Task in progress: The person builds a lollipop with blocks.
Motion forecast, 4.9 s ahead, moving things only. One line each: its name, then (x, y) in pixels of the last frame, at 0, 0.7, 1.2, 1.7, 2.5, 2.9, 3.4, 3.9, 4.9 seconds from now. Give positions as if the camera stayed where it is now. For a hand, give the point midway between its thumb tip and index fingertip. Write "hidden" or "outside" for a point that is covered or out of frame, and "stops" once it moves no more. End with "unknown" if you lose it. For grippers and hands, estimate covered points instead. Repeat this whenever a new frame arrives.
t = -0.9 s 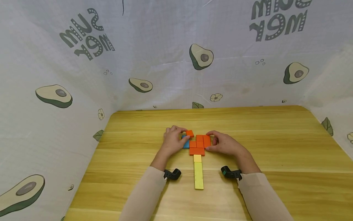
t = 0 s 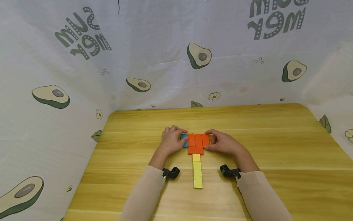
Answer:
blue rectangular block: (174, 144) (174, 144) (174, 144) (174, 144) (174, 144) (174, 144) (171, 146) (171, 148) (194, 130)
left hand: (195, 136) (198, 135) (197, 135) (191, 139) (191, 139) (180, 134) (174, 145) (173, 149) (195, 130)

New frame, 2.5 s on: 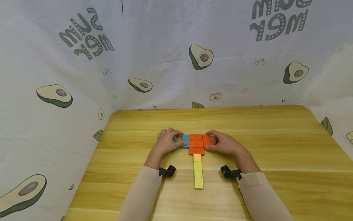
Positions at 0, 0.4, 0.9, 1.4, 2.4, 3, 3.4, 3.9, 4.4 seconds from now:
blue rectangular block: (175, 144) (175, 144) (173, 146) (172, 148) (195, 130) stops
left hand: (192, 139) (181, 135) (175, 145) (174, 149) (196, 131) stops

